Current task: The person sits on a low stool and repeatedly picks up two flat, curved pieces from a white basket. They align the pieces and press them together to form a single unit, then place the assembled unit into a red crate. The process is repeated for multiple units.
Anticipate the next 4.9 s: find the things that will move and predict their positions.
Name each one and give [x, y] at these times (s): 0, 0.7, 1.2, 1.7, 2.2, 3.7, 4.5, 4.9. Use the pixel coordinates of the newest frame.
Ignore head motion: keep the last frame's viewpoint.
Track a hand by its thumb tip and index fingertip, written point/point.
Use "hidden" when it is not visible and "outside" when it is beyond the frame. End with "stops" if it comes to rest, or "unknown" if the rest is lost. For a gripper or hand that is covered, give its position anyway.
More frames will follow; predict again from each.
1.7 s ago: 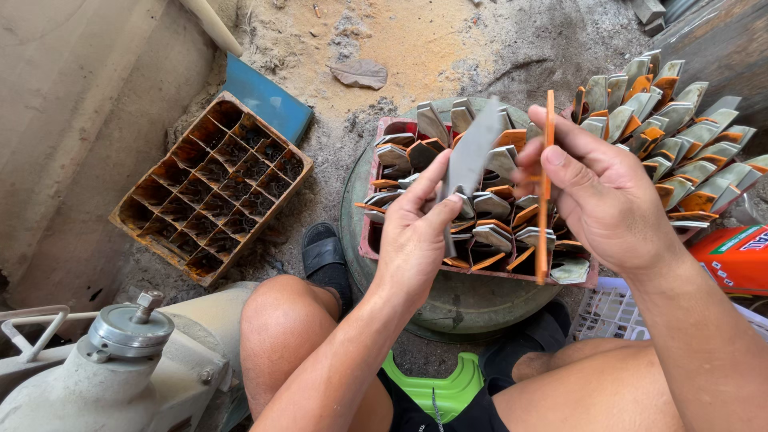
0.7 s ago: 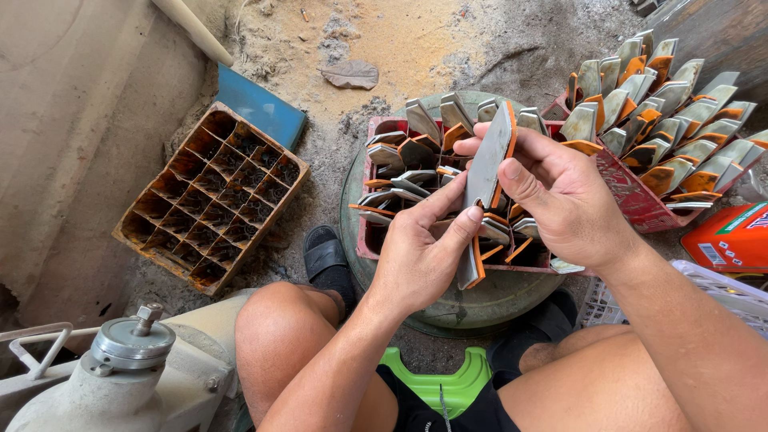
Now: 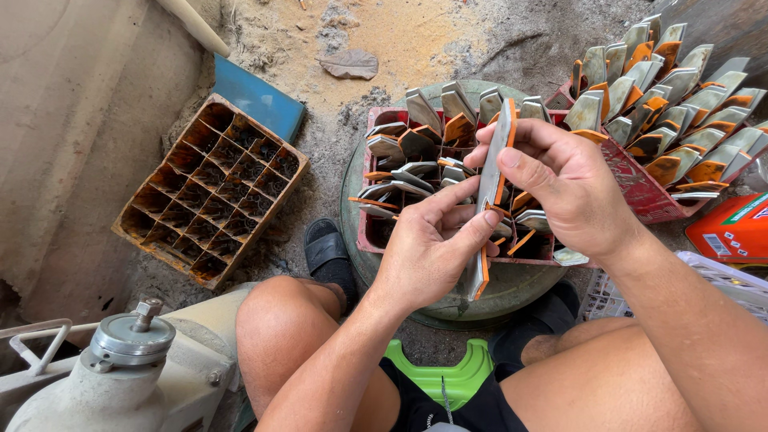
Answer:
grey curved flat blank: [490, 186] [494, 197] [496, 192] [521, 185] [524, 191] [494, 211] hidden hidden
orange-edged curved flat blank: [499, 192] [500, 197] [504, 192] [532, 190] [542, 197] [499, 213] [178, 178] [214, 167]
left hand: [493, 215]/[491, 178] [497, 222]/[498, 188] [496, 220]/[496, 182] [516, 232]/[523, 220] [476, 188]/[515, 221] [486, 195]/[495, 252] [186, 197]/[229, 164] [221, 188]/[259, 152]
right hand: [503, 156]/[482, 134] [498, 208]/[510, 96] [510, 215]/[519, 90] [537, 153]/[511, 116] [548, 154]/[514, 121] [580, 33]/[529, 139] [392, 205]/[400, 196] [386, 222]/[387, 216]

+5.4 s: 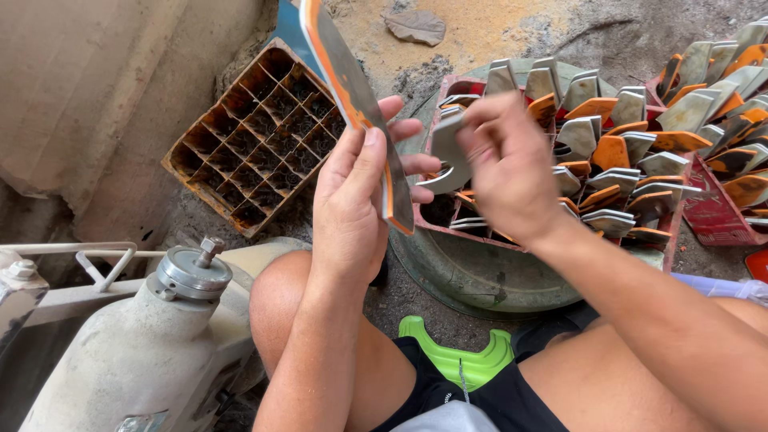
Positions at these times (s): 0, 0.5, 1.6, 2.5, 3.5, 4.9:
grey curved flat blank: [356, 124] [469, 146] [598, 181] [611, 182] [603, 192] [607, 182]
orange-edged curved flat blank: [364, 114] [482, 151] [609, 187] [621, 189] [610, 195] [614, 183]
grey curved flat blank: [451, 150] [663, 176] [696, 187] [668, 189] [654, 195] [659, 182]
left hand: [369, 134]/[392, 105] [485, 179]/[498, 163] [595, 209]/[592, 190] [602, 213]/[596, 192] [600, 214]/[602, 197] [609, 219]/[617, 214]
right hand: [466, 133]/[475, 125] [625, 147]/[640, 111] [674, 157]/[631, 112] [675, 148]/[630, 104] [653, 148]/[617, 115] [598, 206]/[652, 79]

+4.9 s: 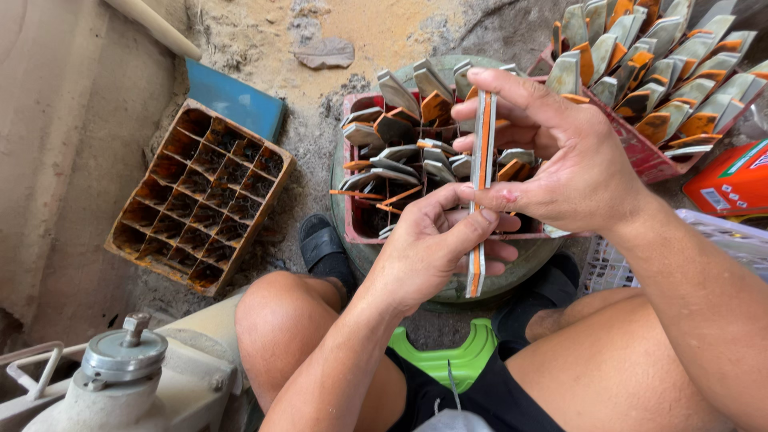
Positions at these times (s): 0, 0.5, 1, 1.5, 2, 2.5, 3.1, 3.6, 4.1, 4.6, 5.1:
grey curved flat blank: [476, 178] [474, 180] [502, 182] [492, 171] [469, 158] [481, 157] [481, 173] [431, 162] [469, 136] [471, 138] [480, 133]
orange-edged curved flat blank: [482, 178] [481, 181] [515, 187] [500, 175] [478, 159] [491, 159] [491, 173] [435, 162] [481, 139] [492, 142] [502, 137]
grey curved flat blank: [490, 178] [487, 181] [522, 189] [505, 177] [484, 160] [496, 160] [496, 174] [441, 162] [488, 140] [499, 143] [509, 137]
left hand: [489, 211]/[502, 202] [491, 209]/[503, 200] [452, 183]/[500, 203] [461, 164]/[487, 226] [436, 158]/[473, 198] [443, 157]/[479, 210] [450, 169]/[479, 226] [417, 159]/[448, 210] [464, 195]/[483, 186] [478, 206]/[482, 181] [486, 203]/[484, 171]
right hand: [474, 202]/[476, 80] [493, 215]/[489, 71] [546, 3]/[518, 116] [525, 9]/[500, 111] [539, 20]/[480, 105] [516, 12]/[489, 120] [496, 25]/[489, 128] [535, 41]/[500, 88] [465, 171]/[462, 139] stops

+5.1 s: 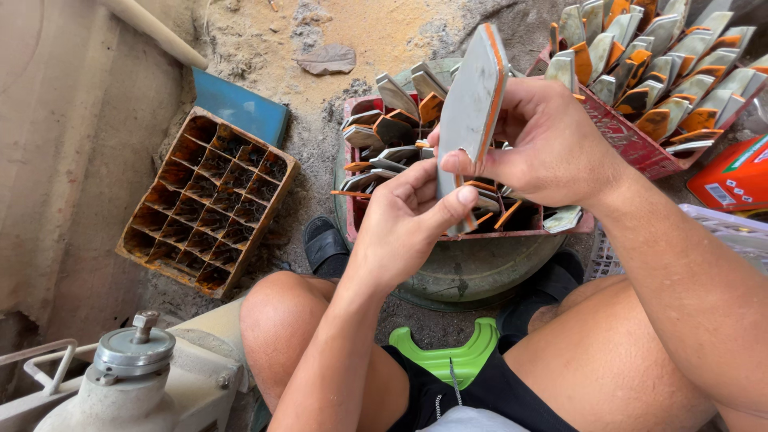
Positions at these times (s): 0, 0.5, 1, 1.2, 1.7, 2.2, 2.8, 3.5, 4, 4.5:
grey curved flat blank: [464, 122] [558, 97] outside outside hidden hidden hidden hidden hidden hidden
orange-edged curved flat blank: [486, 126] [572, 100] outside outside [752, 295] hidden hidden hidden hidden hidden
grey curved flat blank: [493, 126] [580, 102] outside outside outside [704, 315] [702, 311] [707, 304] [724, 301] hidden
orange-edged curved flat blank: [353, 193] [353, 193] [353, 193] [353, 193] [353, 193] [353, 193] [353, 193] [353, 193] [353, 193] [331, 204]
left hand: [472, 192]/[471, 161] [406, 266]/[413, 248] [378, 291]/[368, 271] [339, 266]/[324, 257] [302, 253]/[286, 249] [279, 245]/[260, 244] [278, 251]/[259, 249] [274, 254]/[259, 253] [307, 254]/[293, 241] [314, 217]/[313, 209]
right hand: [450, 162]/[444, 131] [531, 122]/[548, 90] [761, 145]/[763, 129] outside [758, 316]/outside [681, 308]/[707, 308] [675, 301]/[700, 307] [678, 302]/[697, 311] [733, 302]/[748, 314] [618, 181]/[618, 177]

